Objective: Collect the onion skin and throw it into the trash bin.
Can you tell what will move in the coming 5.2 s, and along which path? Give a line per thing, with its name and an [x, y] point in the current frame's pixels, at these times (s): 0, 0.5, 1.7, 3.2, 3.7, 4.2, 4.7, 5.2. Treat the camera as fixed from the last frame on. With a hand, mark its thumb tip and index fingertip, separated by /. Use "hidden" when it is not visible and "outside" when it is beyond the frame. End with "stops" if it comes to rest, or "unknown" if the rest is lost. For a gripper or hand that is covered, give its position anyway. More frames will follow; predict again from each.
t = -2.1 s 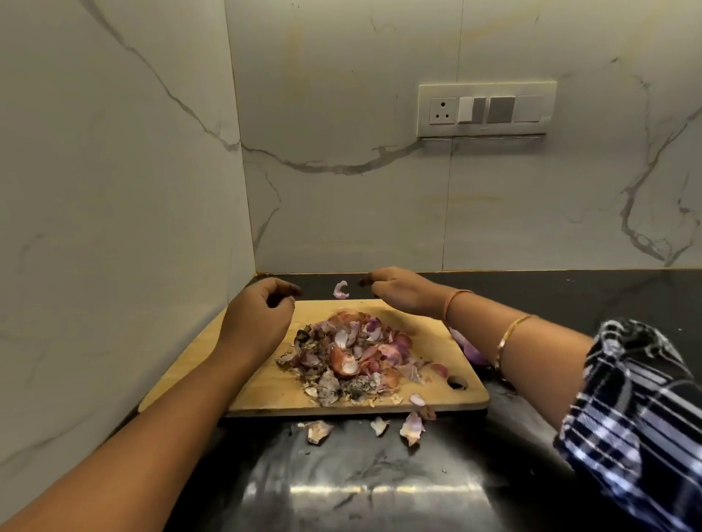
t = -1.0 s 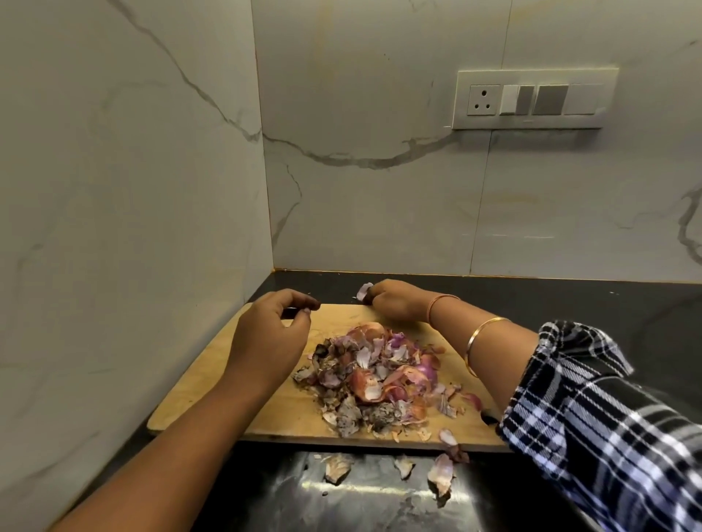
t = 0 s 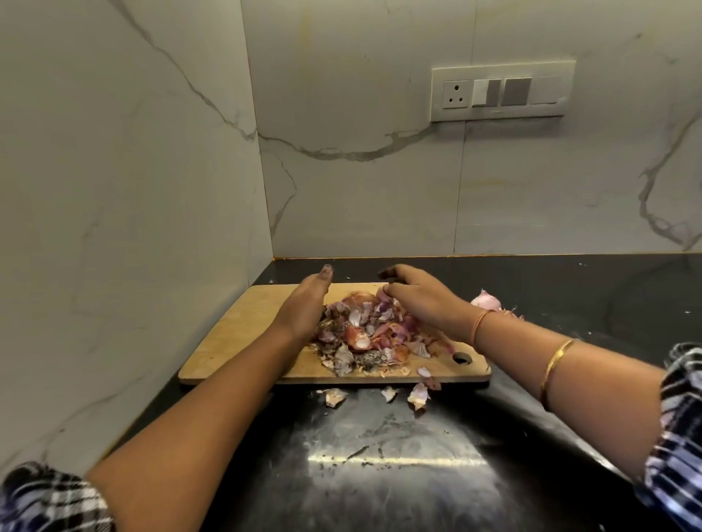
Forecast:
large bunch of onion skins: [364, 327] [358, 323] [356, 261] outside hidden hidden hidden hidden
left hand: [328, 262]/[332, 267] [350, 261]/[362, 299] [340, 227]/[368, 237] outside unknown
right hand: [384, 285]/[375, 275] [353, 291]/[339, 310] [349, 225]/[335, 235] outside unknown

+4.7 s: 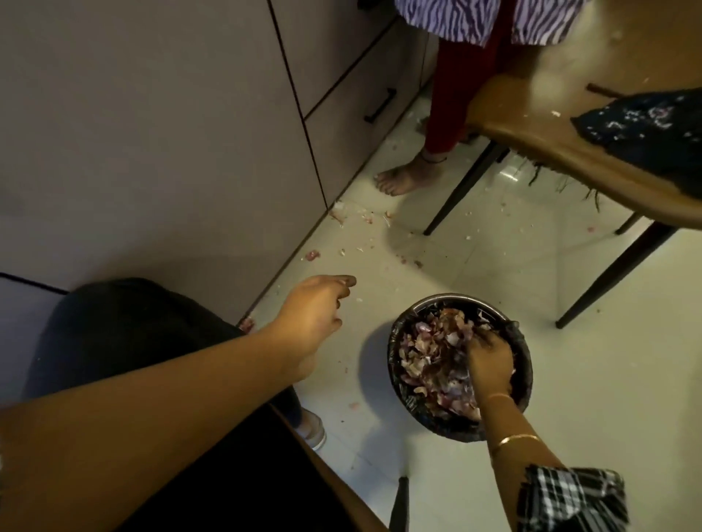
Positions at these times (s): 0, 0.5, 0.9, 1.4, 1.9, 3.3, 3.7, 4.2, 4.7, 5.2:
left hand: [342, 287]/[360, 279] outside/[3, 258] outside unknown
right hand: [466, 333]/[468, 333] [262, 257]/[248, 245] outside unknown

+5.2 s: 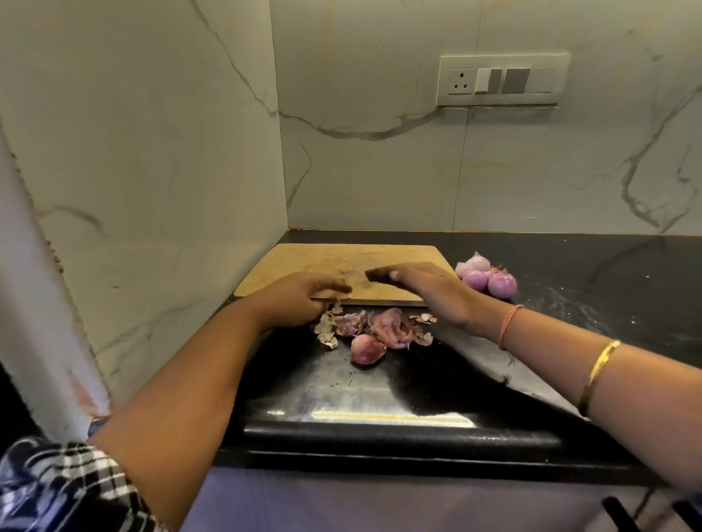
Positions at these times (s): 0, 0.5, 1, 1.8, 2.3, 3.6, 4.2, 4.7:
small bunch of reddish onion skins: [373, 331] [373, 331] [369, 332] [361, 334] [350, 335] [358, 292] [327, 303] [282, 306]
left hand: [324, 302]/[355, 282] [317, 295]/[354, 279] [346, 281]/[365, 284] [320, 271]/[343, 284] [336, 271]/[356, 279] [307, 274]/[326, 264] [319, 288]/[330, 280] [270, 289]/[284, 269]
right hand: [388, 271]/[366, 275] [418, 270]/[386, 272] [373, 289]/[367, 309] [361, 292]/[359, 322] [349, 292]/[331, 305] [353, 283]/[338, 270] [326, 266]/[312, 273] [364, 304]/[352, 313]

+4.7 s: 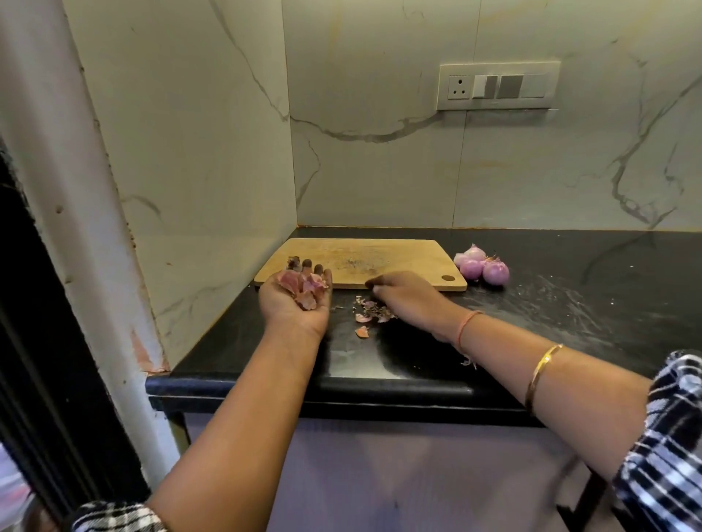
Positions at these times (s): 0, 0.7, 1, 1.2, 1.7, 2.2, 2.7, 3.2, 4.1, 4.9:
small bunch of reddish onion skins: [301, 286] [263, 290] [269, 295] [272, 308] [289, 368] [362, 490] [404, 482] [403, 454] [378, 452] [381, 439]
left hand: [291, 271]/[303, 253] [251, 271]/[267, 252] [254, 278]/[273, 256] [251, 283]/[274, 265] [278, 336]/[307, 321] [376, 455]/[389, 427] [422, 455]/[443, 444] [419, 429]/[461, 425] [403, 414]/[427, 406] [393, 408]/[433, 417]
right hand: [372, 286]/[361, 295] [309, 321]/[309, 288] [321, 322]/[312, 311] [340, 332]/[327, 322] [368, 314]/[357, 312] [380, 302]/[373, 319] [349, 347]/[342, 336] [383, 358]/[355, 348] [372, 418]/[347, 411] [333, 331]/[327, 315]

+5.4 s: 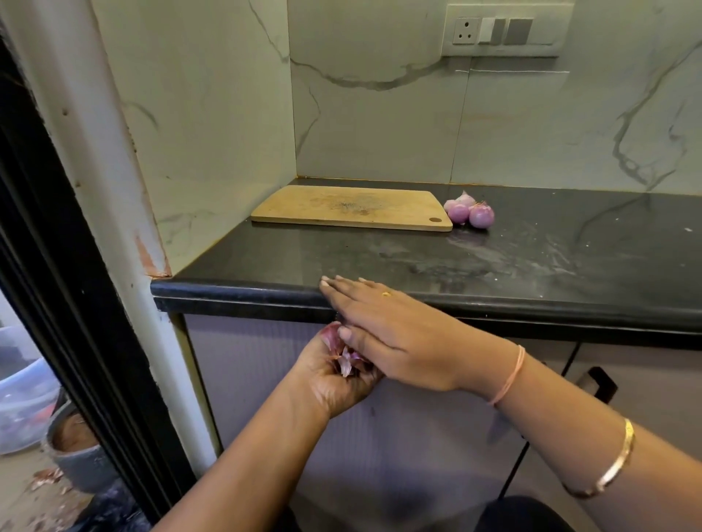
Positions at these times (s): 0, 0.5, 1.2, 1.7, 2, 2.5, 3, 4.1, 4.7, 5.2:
small bunch of reddish onion skins: [346, 350] [352, 343] [359, 345] [361, 348] [358, 344] [367, 346] [402, 354] [557, 466] outside outside
left hand: [368, 320]/[393, 323] [369, 315]/[399, 305] [372, 317]/[408, 318] [379, 317]/[410, 310] [376, 314]/[404, 300] [384, 314]/[410, 304] [419, 326]/[448, 312] [542, 429]/[564, 425] outside outside
right hand: [341, 326]/[318, 280] [360, 302]/[340, 276] [432, 255]/[426, 241] [343, 299]/[326, 276] [349, 277]/[336, 265] [359, 269]/[338, 269] [368, 280]/[366, 260] [565, 433]/[545, 411] outside unknown

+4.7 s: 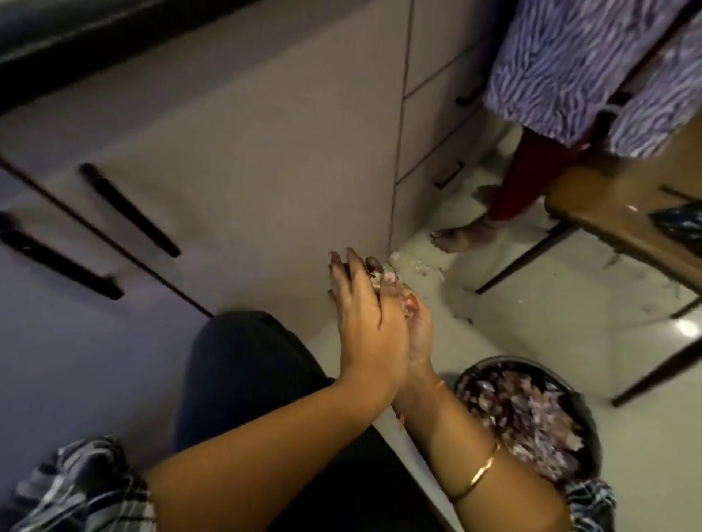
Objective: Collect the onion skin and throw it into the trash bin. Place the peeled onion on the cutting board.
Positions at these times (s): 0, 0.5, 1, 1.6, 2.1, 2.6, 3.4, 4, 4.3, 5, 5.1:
small bunch of reddish onion skins: [397, 294] [586, 369] [552, 430] [532, 421] hidden hidden hidden hidden hidden hidden hidden
left hand: [387, 267]/[348, 239] [552, 308]/[529, 306] [520, 329]/[510, 336] [471, 338]/[465, 326] [235, 329]/[250, 316] outside unknown
right hand: [392, 280]/[360, 264] [609, 357]/[562, 330] [576, 406]/[563, 403] [520, 400]/[522, 394] [309, 323]/[298, 303] outside unknown

